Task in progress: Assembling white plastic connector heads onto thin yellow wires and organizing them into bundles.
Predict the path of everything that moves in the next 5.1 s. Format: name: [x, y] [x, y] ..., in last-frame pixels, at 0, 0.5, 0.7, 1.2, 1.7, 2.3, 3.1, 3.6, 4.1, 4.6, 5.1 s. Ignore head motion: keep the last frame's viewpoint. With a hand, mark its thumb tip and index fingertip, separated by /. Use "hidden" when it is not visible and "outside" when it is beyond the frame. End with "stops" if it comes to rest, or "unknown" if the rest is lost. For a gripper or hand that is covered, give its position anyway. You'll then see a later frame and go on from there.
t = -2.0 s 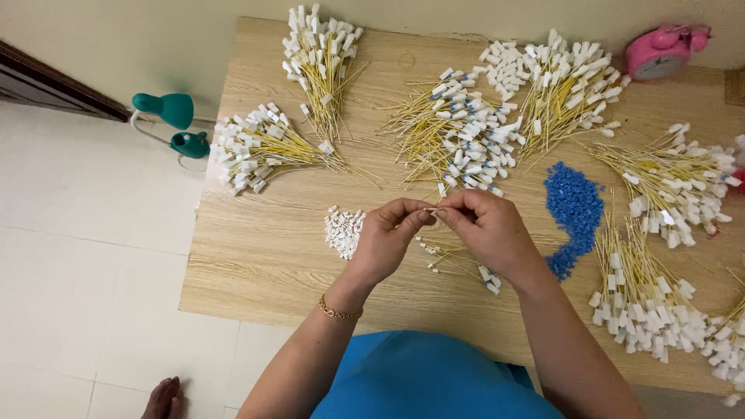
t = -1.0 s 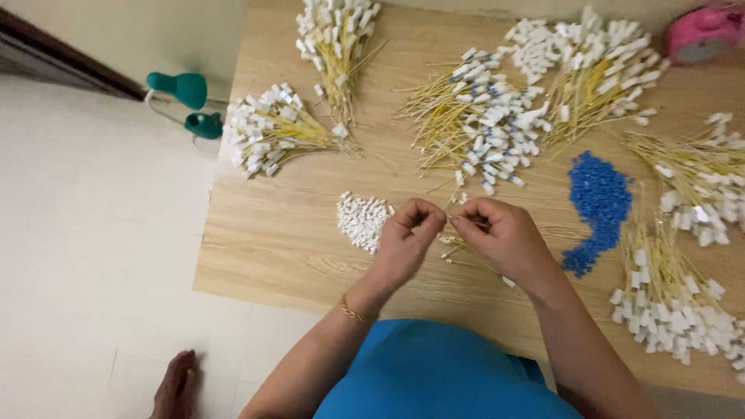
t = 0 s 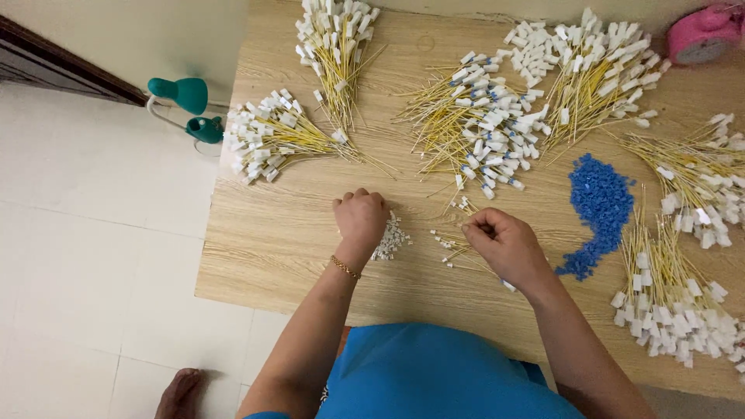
yellow wire with white plug: [463, 227] [457, 227] [456, 228] [453, 227] [448, 208] [450, 208] stops
small white connector head: hidden hidden hidden hidden [433, 204] [440, 207] [446, 211] stops
left hand: [383, 206]/[378, 207] [387, 212]/[379, 209] [388, 206]/[390, 203] [397, 213]/[394, 209] [428, 208]/[429, 203] [432, 209]/[437, 203] [437, 214]/[441, 208] [437, 213]/[442, 207] [438, 213]/[445, 208] stops
right hand: [465, 230]/[467, 232] [462, 233]/[462, 231] [460, 232]/[460, 233] [458, 231]/[458, 233] [452, 213]/[451, 215] [455, 214]/[456, 214] stops

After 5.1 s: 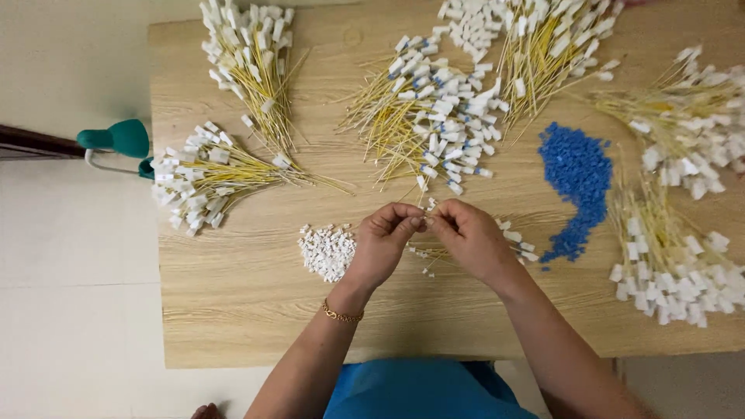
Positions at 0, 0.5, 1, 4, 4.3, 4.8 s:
small bundle of yellow wires with connectors: [445, 255] [445, 255] [445, 255] [448, 212] [475, 243] [495, 245]
yellow wire with white plug: [427, 216] [448, 222] [447, 240] hidden hidden hidden
left hand: [417, 220]/[422, 216] [408, 220]/[411, 217] [411, 240]/[414, 233] unknown

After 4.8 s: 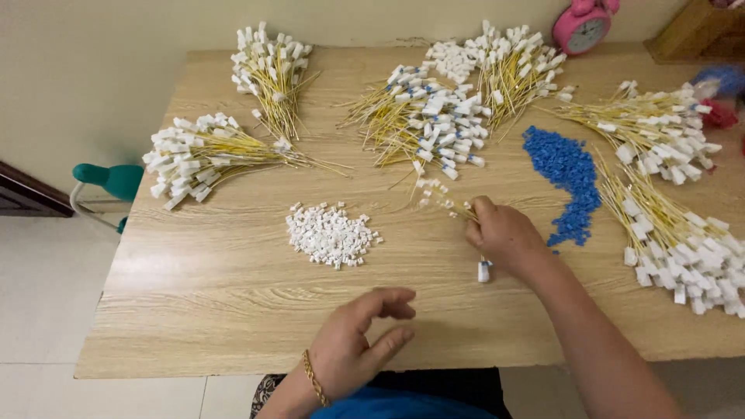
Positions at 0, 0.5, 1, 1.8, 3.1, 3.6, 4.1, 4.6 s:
small bundle of yellow wires with connectors: [470, 216] [462, 240] [307, 273] [162, 291] stops
yellow wire with white plug: hidden hidden hidden [417, 207] [403, 232] [374, 246] [374, 224] [374, 225]
left hand: [408, 334]/[410, 296] [420, 320]/[421, 279] [344, 276]/[354, 255] [196, 277]/[196, 280] [399, 231]/[404, 224] [362, 247]/[359, 246] [352, 225]/[363, 225] [359, 230]/[365, 226]
right hand: [471, 225]/[478, 212] [456, 232]/[453, 228] [345, 310]/[328, 293] [425, 218]/[427, 205] [406, 243]/[412, 225] [388, 245]/[388, 226] [381, 229]/[382, 224] [381, 232]/[380, 229]

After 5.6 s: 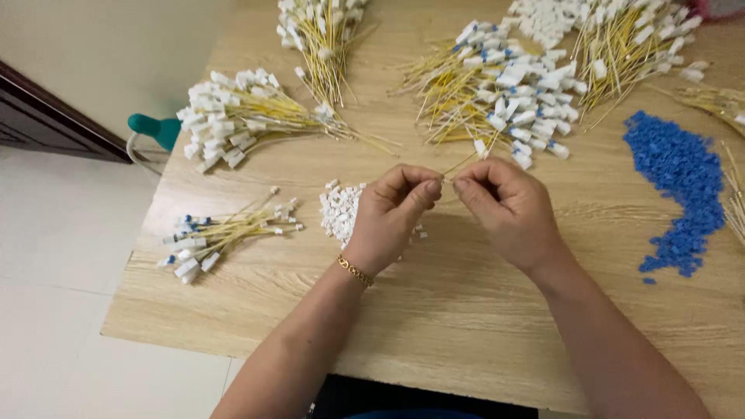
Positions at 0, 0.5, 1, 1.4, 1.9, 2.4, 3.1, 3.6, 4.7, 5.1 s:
yellow wire with white plug: [449, 180] [446, 182] [446, 188] [461, 186] [470, 189] [450, 194] [445, 192] [444, 194] [444, 200] [483, 244]
small white connector head: hidden hidden hidden hidden hidden [439, 187] [442, 190] [441, 192] [443, 198] [443, 224]
left hand: [433, 187]/[437, 183] [432, 184]/[436, 183] [434, 187]/[437, 182] [435, 214]/[427, 190] [435, 218]/[433, 213] [429, 186]/[441, 178] [430, 191]/[442, 181] [432, 191]/[444, 184] [438, 198]/[444, 194] [423, 194]/[431, 181]
right hand: [460, 186]/[460, 187] [455, 185]/[461, 188] [456, 189]/[455, 192] [464, 181]/[467, 187] [465, 187]/[466, 191] [461, 191]/[461, 196] [457, 196]/[462, 199] [460, 195]/[462, 195] [454, 200]/[456, 205] [478, 204]/[478, 200]

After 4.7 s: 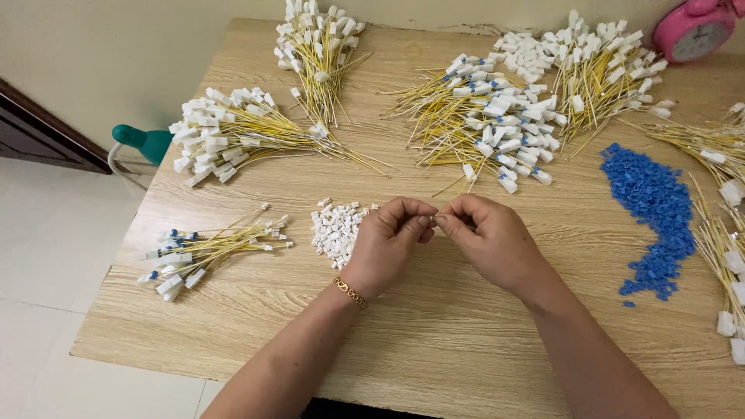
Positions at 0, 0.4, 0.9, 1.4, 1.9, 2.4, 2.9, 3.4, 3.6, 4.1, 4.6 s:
yellow wire with white plug: [439, 219] [467, 261] stops
small white connector head: [433, 219] [432, 244] stops
yellow wire with white plug: hidden hidden [477, 148] [489, 151] [498, 160] [513, 169] [450, 216] [487, 203] [457, 215] [447, 213] [447, 214]
left hand: [427, 220]/[433, 215] [413, 215]/[421, 203] [413, 213]/[417, 198] [414, 207]/[402, 171] [433, 207]/[426, 165] [427, 210]/[422, 172] [454, 228]/[454, 201] [429, 219]/[425, 212] [434, 221]/[432, 215] stops
right hand: [443, 221]/[445, 226] [465, 226]/[464, 222] [478, 155]/[490, 145] [511, 154]/[520, 143] [533, 174]/[546, 161] [549, 172]/[557, 162] [486, 225]/[486, 213] [540, 202]/[543, 178] [460, 221]/[460, 203] [455, 221]/[453, 214] [456, 223]/[455, 217]

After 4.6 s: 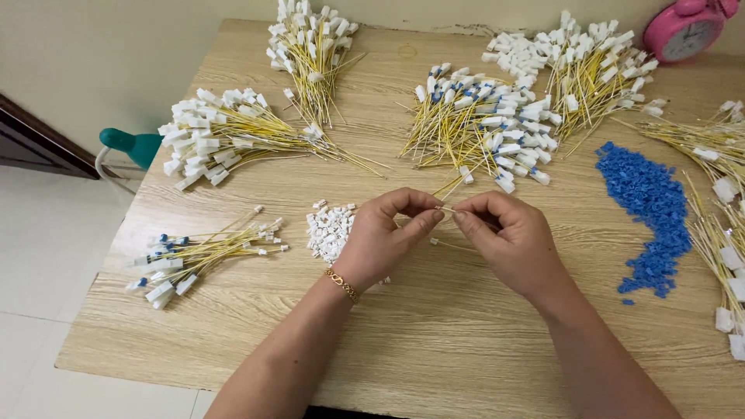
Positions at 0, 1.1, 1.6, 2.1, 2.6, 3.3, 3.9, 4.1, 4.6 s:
yellow wire with white plug: [449, 211] [458, 213] [456, 219] [454, 219] [454, 219] [449, 221] [488, 252] [486, 253] [491, 258]
small white connector head: hidden hidden [429, 212] [440, 217] [441, 218] [442, 220] hidden hidden hidden
left hand: [437, 216]/[437, 208] [418, 257]/[412, 237] [426, 219]/[422, 212] [430, 219]/[440, 210] [431, 220]/[439, 213] [432, 222]/[439, 214] [443, 245]/[447, 243] [442, 251]/[449, 242] [435, 235]/[442, 226]
right hand: [458, 219]/[457, 214] [468, 219]/[467, 222] [466, 223]/[465, 228] [461, 224]/[461, 228] [460, 225]/[461, 228] [454, 224]/[457, 230] [495, 192]/[499, 188] [500, 178]/[503, 170] [515, 139]/[512, 128]

